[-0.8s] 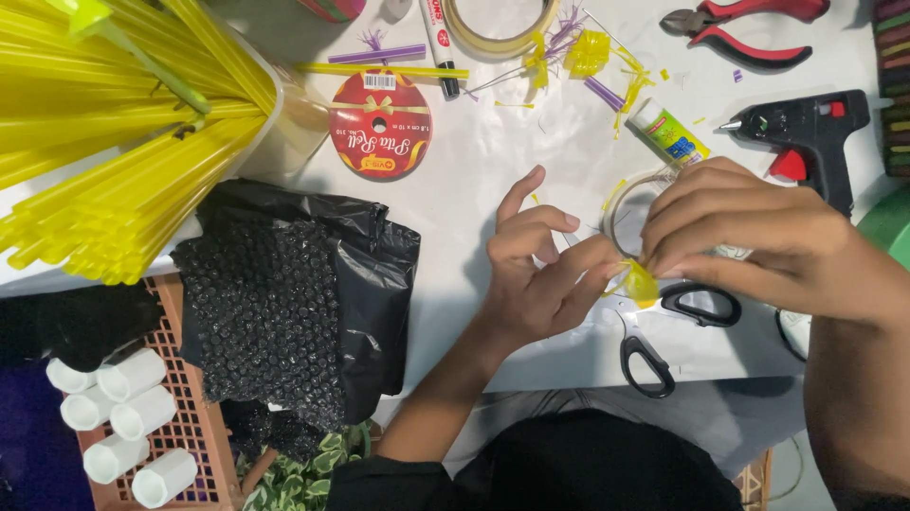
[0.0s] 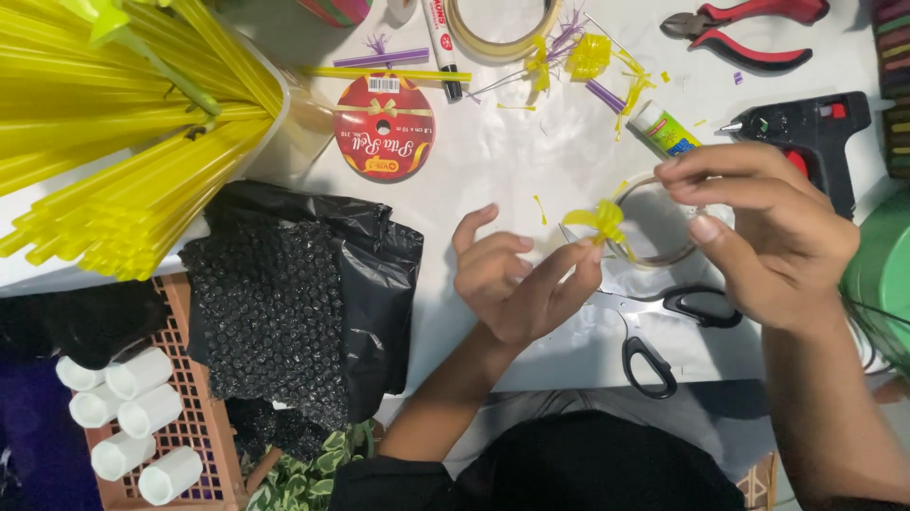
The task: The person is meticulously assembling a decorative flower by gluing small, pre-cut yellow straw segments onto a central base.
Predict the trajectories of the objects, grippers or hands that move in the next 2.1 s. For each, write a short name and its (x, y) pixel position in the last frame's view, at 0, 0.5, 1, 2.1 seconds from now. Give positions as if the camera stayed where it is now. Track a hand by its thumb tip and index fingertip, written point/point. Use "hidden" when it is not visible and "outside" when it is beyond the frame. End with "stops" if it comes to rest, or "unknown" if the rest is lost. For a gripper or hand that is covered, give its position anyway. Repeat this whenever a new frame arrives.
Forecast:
yellow straw flower: (601, 224) (592, 242) (599, 240) (597, 227)
left hand: (592, 240)/(580, 251) (589, 264)/(573, 269) (596, 260)/(583, 264) (597, 242)/(583, 247)
right hand: (693, 211)/(681, 194) (608, 273)/(644, 250) (638, 251)/(622, 231) (639, 241)/(622, 242)

